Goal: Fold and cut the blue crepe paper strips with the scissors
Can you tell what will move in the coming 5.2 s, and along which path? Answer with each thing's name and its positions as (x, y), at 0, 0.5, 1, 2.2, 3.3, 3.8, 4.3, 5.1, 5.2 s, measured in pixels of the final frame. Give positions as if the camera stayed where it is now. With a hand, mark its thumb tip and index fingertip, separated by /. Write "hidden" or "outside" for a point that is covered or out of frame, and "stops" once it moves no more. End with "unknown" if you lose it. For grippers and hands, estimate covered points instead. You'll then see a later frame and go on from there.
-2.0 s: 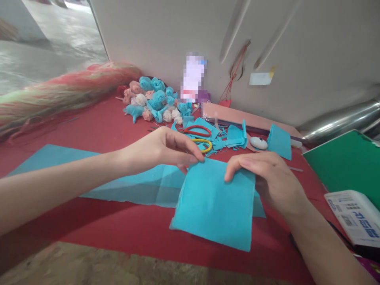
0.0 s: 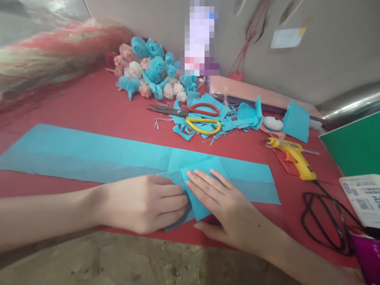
folded blue crepe paper: (199, 188) (200, 187) (202, 189) (209, 187) (218, 180) (213, 177) (209, 196) (223, 225) (221, 221)
left hand: (179, 212)/(190, 221) (180, 210)/(188, 211) (182, 205)/(190, 201) (179, 200)/(191, 202) (213, 180)/(187, 187) (216, 155)/(219, 165) (226, 161)/(209, 179) (223, 190)/(234, 192) (224, 193)/(226, 204)
right hand: (197, 220)/(185, 185) (193, 222)/(185, 183) (201, 204)/(204, 165) (233, 170)/(221, 160) (239, 140)/(229, 145) (237, 149)/(248, 175) (246, 157)/(247, 182) (231, 160)/(225, 168) (232, 161)/(226, 168)

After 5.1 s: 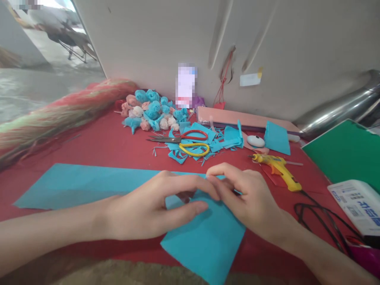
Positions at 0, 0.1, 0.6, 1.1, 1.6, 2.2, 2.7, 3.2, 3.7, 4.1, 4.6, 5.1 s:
folded blue crepe paper: (205, 234) (203, 231) (216, 200) (201, 168) (202, 154) (210, 209) (202, 187) (200, 174) (198, 146) (195, 144) (196, 155) (192, 158)
left hand: (203, 205)/(214, 206) (204, 207)/(209, 217) (178, 145)/(200, 171) (203, 185)/(213, 180) (200, 174)/(203, 175) (194, 174)/(208, 170) (199, 168)/(203, 159) (195, 157)/(194, 154) (195, 159)/(194, 153) (191, 148)/(192, 163) (193, 160)/(185, 175) (192, 153)/(197, 157)
right hand: (208, 180)/(207, 187) (208, 181)/(207, 187) (230, 152)/(227, 163) (216, 162)/(213, 169) (214, 170)/(207, 165) (231, 173)/(212, 175) (234, 170)/(213, 171) (225, 160)/(223, 158) (225, 149)/(225, 148) (215, 160)/(213, 152) (215, 154)/(213, 162) (210, 159)/(212, 171)

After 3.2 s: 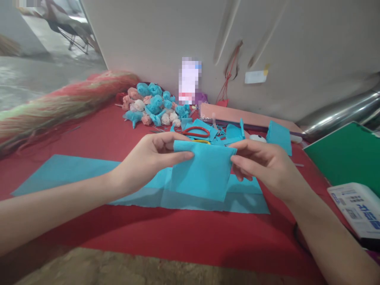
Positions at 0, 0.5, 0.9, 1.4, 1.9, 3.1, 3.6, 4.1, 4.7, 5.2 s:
folded blue crepe paper: (202, 170) (201, 142) (198, 140) (199, 151) (195, 154) (215, 162) (221, 174) (214, 167) (210, 178) (207, 211)
left hand: (197, 153)/(196, 149) (198, 155)/(197, 149) (194, 144)/(194, 158) (195, 156)/(186, 171) (195, 149)/(199, 153) (191, 189)/(226, 193) (192, 150)/(209, 177) (203, 180)/(195, 195) (194, 161)/(189, 176) (190, 164)/(208, 169)
right hand: (228, 157)/(226, 155) (229, 146)/(229, 145) (218, 156)/(216, 149) (218, 151)/(215, 159) (212, 156)/(214, 168) (223, 162)/(223, 157) (231, 160)/(226, 150) (227, 162)/(221, 161) (225, 167)/(216, 169) (235, 181)/(222, 174)

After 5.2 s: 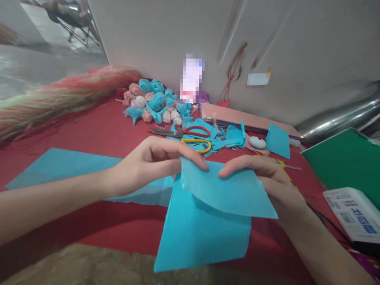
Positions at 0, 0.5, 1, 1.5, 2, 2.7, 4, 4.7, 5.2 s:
folded blue crepe paper: (209, 210) (197, 212) (197, 209) (194, 181) (206, 196) (207, 158) (163, 105) (154, 98) (157, 106)
red and yellow handled scissors: (180, 135) (180, 135) (180, 135) (180, 135) (180, 135) (180, 135) (182, 136) (231, 116) (202, 161)
left hand: (193, 163)/(211, 168) (192, 172)/(198, 184) (205, 177)/(183, 189) (198, 155)/(186, 168) (199, 176)/(206, 186) (192, 193)/(209, 172) (171, 109)/(167, 93) (161, 101)/(158, 89) (161, 104)/(162, 96)

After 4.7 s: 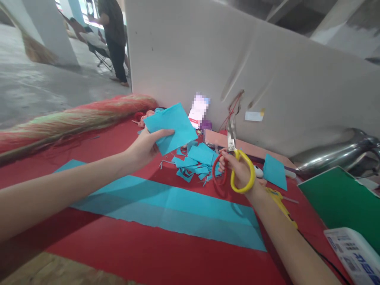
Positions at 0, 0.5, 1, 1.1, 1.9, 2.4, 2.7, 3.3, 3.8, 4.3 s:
folded blue crepe paper: (171, 128) (171, 134) (174, 138) (174, 139) (176, 141) (178, 140) (181, 144) (181, 143) (184, 148) (187, 151)
red and yellow handled scissors: (232, 149) (212, 189) (205, 193) (205, 193) (212, 190) (210, 195) (210, 195) (212, 194) (214, 192) (216, 193)
left hand: (176, 132)/(174, 122) (175, 133)/(176, 126) (177, 137)/(180, 132) (178, 137)/(181, 132) (181, 140)/(182, 133) (184, 141)/(184, 134) (186, 144)/(186, 134) (186, 142)/(185, 133) (190, 148)/(189, 137) (192, 152)/(191, 142)
right hand: (221, 154)/(217, 151) (224, 225)/(189, 195) (216, 231)/(179, 193) (216, 231)/(179, 191) (218, 225)/(185, 190) (208, 230)/(186, 192) (207, 229)/(186, 196) (204, 222)/(187, 200) (207, 218)/(195, 194) (209, 202)/(198, 199)

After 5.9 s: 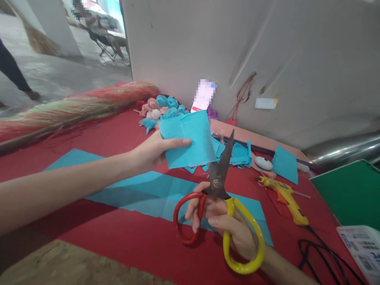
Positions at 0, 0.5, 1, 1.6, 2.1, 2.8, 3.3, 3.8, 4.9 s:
folded blue crepe paper: (188, 139) (178, 126) (194, 164) (196, 176) (183, 142) (176, 129) (177, 129) (183, 132) (187, 142)
red and yellow handled scissors: (216, 191) (211, 193) (240, 174) (243, 174) (235, 173) (203, 199) (211, 195) (215, 194) (220, 192)
left hand: (193, 139)/(195, 128) (183, 127)/(185, 116) (203, 161)/(204, 154) (208, 173)/(215, 162) (194, 138)/(195, 132) (183, 124)/(185, 118) (185, 125)/(187, 119) (187, 129)/(189, 121) (194, 138)/(195, 128)
right hand: (208, 221)/(195, 194) (207, 226)/(189, 198) (219, 179)/(216, 175) (220, 181)/(220, 174) (220, 192)/(217, 172) (206, 242)/(183, 209) (210, 234)/(189, 204) (210, 229)/(192, 203) (210, 220)/(198, 197)

